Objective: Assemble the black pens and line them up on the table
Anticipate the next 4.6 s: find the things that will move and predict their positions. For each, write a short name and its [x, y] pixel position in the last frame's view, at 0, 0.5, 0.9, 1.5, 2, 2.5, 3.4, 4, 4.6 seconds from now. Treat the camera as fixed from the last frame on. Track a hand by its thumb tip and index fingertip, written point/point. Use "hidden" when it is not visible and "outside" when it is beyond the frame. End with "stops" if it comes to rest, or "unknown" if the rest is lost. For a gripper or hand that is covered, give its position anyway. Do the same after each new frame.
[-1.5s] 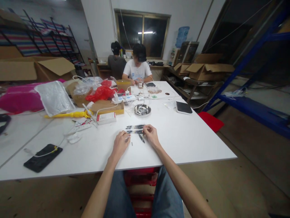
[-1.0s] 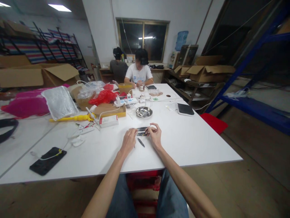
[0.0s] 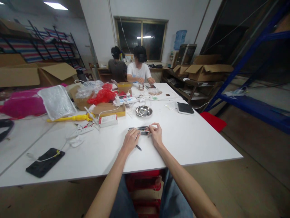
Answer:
black pen with clear barrel: hidden hidden hidden hidden [133, 129] [131, 131] [129, 135] [130, 135] [129, 139]
left hand: [140, 134]/[141, 133] [139, 133]/[141, 133] [140, 133]/[140, 133] [139, 133]/[140, 133] [133, 130]/[135, 132] [132, 130]/[134, 133] [138, 133]/[139, 135] [139, 134]/[140, 135] [139, 135]/[141, 133]
right hand: [150, 125]/[152, 125] [151, 124]/[154, 125] [150, 125]/[153, 125] [143, 129]/[146, 134] [138, 139]/[139, 140] [136, 147]/[134, 147] [143, 131]/[145, 133] [143, 133]/[143, 132] [141, 135]/[141, 135]

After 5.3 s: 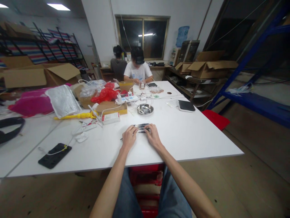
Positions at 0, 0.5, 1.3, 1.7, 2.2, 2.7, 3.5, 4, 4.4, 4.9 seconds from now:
black pen with clear barrel: [129, 134] [132, 133] [135, 133] [141, 132] stops
left hand: [138, 130]/[139, 130] [141, 132]/[142, 131] [144, 138]/[148, 126] [140, 133]/[142, 124] [141, 133]/[140, 132] stops
right hand: [145, 130]/[144, 129] [146, 130]/[143, 129] [145, 132]/[141, 132] [145, 128]/[144, 133] [149, 125]/[145, 128] [143, 129]/[144, 132] [143, 130]/[145, 135] [145, 130]/[144, 130] [143, 130]/[146, 136] [143, 130]/[144, 132]

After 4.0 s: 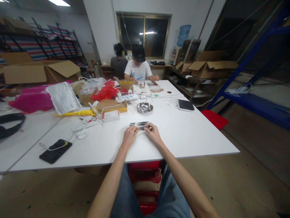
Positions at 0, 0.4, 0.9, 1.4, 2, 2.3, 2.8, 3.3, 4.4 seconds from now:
left hand: [139, 130]/[139, 131] [137, 130]/[137, 131] [138, 131]/[139, 130] [139, 132]/[141, 126] [138, 130]/[135, 121] [138, 129]/[136, 123] [138, 128]/[138, 123] [138, 128]/[139, 121] [136, 127]/[137, 124]
right hand: [144, 128]/[143, 128] [143, 128]/[146, 134] [143, 128]/[143, 130] [144, 130]/[145, 123] [142, 128]/[145, 119] [143, 127]/[144, 120] [147, 127]/[144, 123] stops

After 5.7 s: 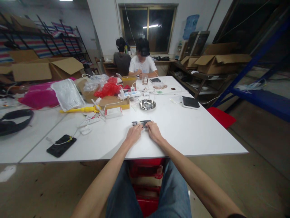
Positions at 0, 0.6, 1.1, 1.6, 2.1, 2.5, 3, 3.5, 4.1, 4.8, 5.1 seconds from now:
right hand: [147, 125]/[145, 128] [143, 127]/[142, 128] [144, 128]/[143, 128] [143, 129]/[142, 129] [144, 130]/[143, 130] [143, 129]/[143, 130] [145, 129]/[143, 129] [145, 128]/[143, 129] [147, 129]/[143, 127] [150, 126]/[148, 127] [155, 121]/[154, 125]

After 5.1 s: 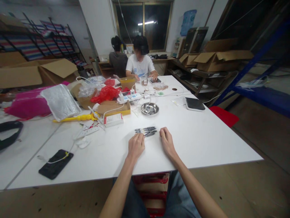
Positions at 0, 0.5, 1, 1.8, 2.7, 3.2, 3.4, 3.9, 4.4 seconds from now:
black pen with clear barrel: [147, 135] [153, 144] [146, 142] stops
left hand: [143, 137]/[144, 139] [154, 142]/[156, 148] [150, 138]/[151, 138] [150, 141]/[150, 141] stops
right hand: [162, 130]/[160, 135] [156, 138]/[154, 143] [157, 138]/[157, 143] [155, 140]/[155, 145] [154, 145]/[151, 146] [156, 143]/[152, 144] [157, 143]/[152, 143] [155, 143]/[152, 145] [154, 142]/[151, 141]

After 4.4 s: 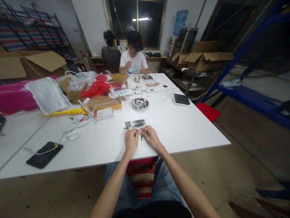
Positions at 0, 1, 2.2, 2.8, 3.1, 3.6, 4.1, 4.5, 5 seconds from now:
black pen with clear barrel: [136, 133] [135, 134] [136, 139] stops
left hand: [138, 132]/[139, 132] [136, 132]/[139, 132] [132, 129]/[134, 124] [130, 127]/[133, 127] [128, 127]/[131, 129] [128, 128]/[132, 129] [129, 128]/[132, 128] [127, 127]/[131, 129] [129, 126]/[132, 128]
right hand: [142, 133]/[139, 131] [140, 132]/[140, 132] [140, 124]/[138, 124] [140, 123]/[138, 125] [138, 124]/[137, 125] stops

